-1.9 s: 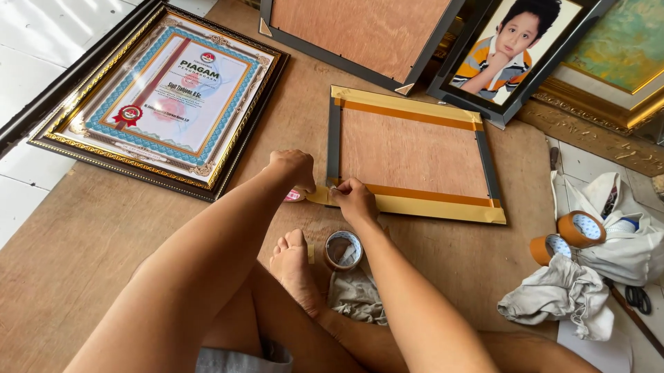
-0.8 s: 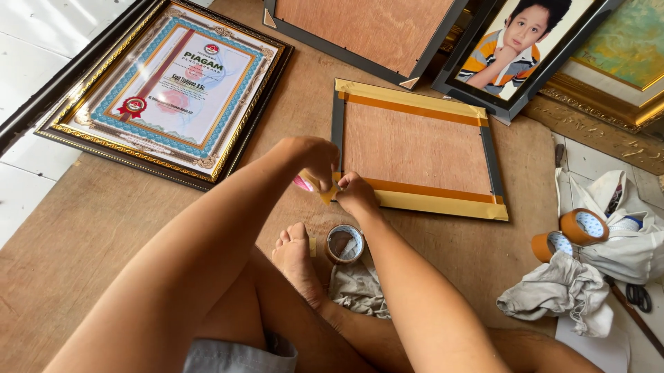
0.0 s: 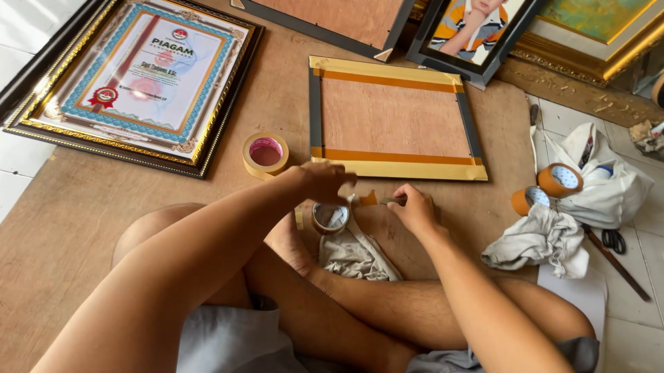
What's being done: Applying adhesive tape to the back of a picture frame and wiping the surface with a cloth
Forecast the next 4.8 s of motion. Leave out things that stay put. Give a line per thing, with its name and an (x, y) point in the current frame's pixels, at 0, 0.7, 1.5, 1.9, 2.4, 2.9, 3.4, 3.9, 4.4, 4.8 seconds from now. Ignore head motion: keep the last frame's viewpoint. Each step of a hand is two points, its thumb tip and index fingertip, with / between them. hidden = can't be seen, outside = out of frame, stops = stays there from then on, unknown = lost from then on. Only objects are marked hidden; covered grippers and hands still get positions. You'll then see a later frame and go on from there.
small off-white rag: (354, 256) (376, 201) (388, 199) (459, 226) (474, 214) (481, 228) (479, 231) (480, 225) (483, 228) (444, 199)
left hand: (348, 204)/(354, 184) (326, 194)/(329, 184) (301, 183)/(316, 163) (322, 187)/(332, 160) (350, 199)/(358, 167) (351, 204)/(359, 164) (343, 209)/(359, 165) stops
right hand: (388, 207)/(395, 197) (414, 169)/(416, 177) (352, 180)/(344, 164) (453, 188)/(453, 173) (450, 182)/(445, 170) (472, 193)/(477, 180) (471, 209)/(483, 187) (478, 191)/(474, 172) (476, 191)/(477, 170) (414, 167)/(420, 178)

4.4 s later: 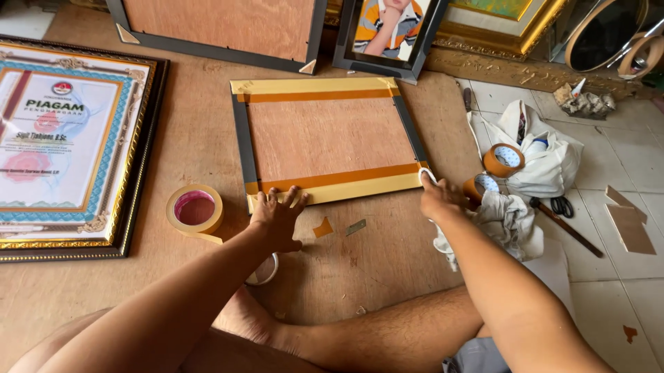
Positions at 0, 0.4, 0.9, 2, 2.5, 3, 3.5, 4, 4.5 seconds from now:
small off-white rag: (442, 230) (398, 213) (380, 205) (329, 228) (323, 226) (338, 230) (343, 250) (359, 236) (421, 238)
left hand: (299, 247)/(305, 196) (299, 249)/(305, 196) (243, 207)/(258, 188) (231, 212)/(256, 193) (237, 217)/(255, 193) (242, 222)/(258, 190) (250, 208)/(251, 191) (290, 234)/(297, 196) (298, 229)/(297, 197)
right hand: (427, 195)/(424, 171) (361, 186)/(370, 194) (353, 204)/(349, 184) (297, 221)/(283, 202) (272, 230)/(249, 222) (291, 227)/(272, 227) (338, 222)/(329, 204) (325, 218)/(314, 197) (423, 214)/(424, 185)

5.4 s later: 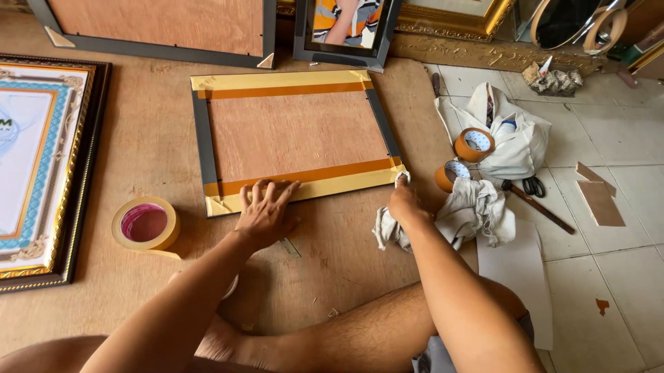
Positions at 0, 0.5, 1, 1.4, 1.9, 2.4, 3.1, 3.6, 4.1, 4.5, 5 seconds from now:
small off-white rag: (389, 224) (381, 224) (390, 221) (397, 224) (393, 229) (397, 231) (391, 236) (391, 224) (370, 232) (315, 239) (378, 228)
left hand: (298, 220)/(296, 187) (300, 220)/(299, 184) (300, 220)/(299, 185) (299, 220)/(299, 185) (299, 222)/(299, 186) (300, 222)/(298, 186) (300, 221)/(298, 185) (301, 223)/(298, 184) (298, 226)/(294, 181) (299, 228)/(287, 180) (186, 228)/(194, 202)
right hand: (393, 202)/(408, 175) (387, 193)/(395, 172) (390, 189)/(405, 164) (398, 200)/(410, 176) (394, 205)/(395, 177) (394, 205)/(409, 180) (382, 207)/(389, 183) (391, 193)/(402, 167) (376, 212)/(371, 184) (309, 224)/(296, 196) (387, 199)/(382, 172)

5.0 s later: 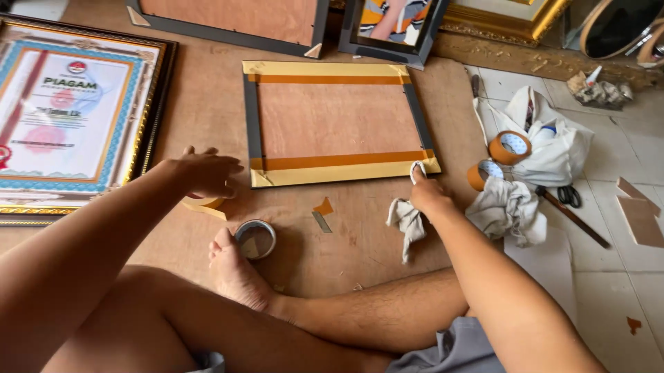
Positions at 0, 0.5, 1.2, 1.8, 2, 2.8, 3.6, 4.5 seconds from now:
small off-white rag: (407, 218) (310, 221) (318, 223) (320, 217) (314, 217) (397, 218) (293, 220) (375, 253)
left hand: (233, 193)/(241, 173) (230, 203)/(257, 178) (236, 212)/(260, 180) (236, 212)/(260, 181) (238, 212)/(258, 182) (250, 208)/(255, 174) (242, 199)/(254, 174) (289, 161)/(265, 142)
right hand: (418, 190)/(416, 164) (300, 192)/(279, 187) (304, 192)/(279, 195) (303, 186)/(281, 193) (291, 186)/(269, 194) (390, 168)/(405, 182) (284, 191)/(267, 181) (400, 159)/(410, 170)

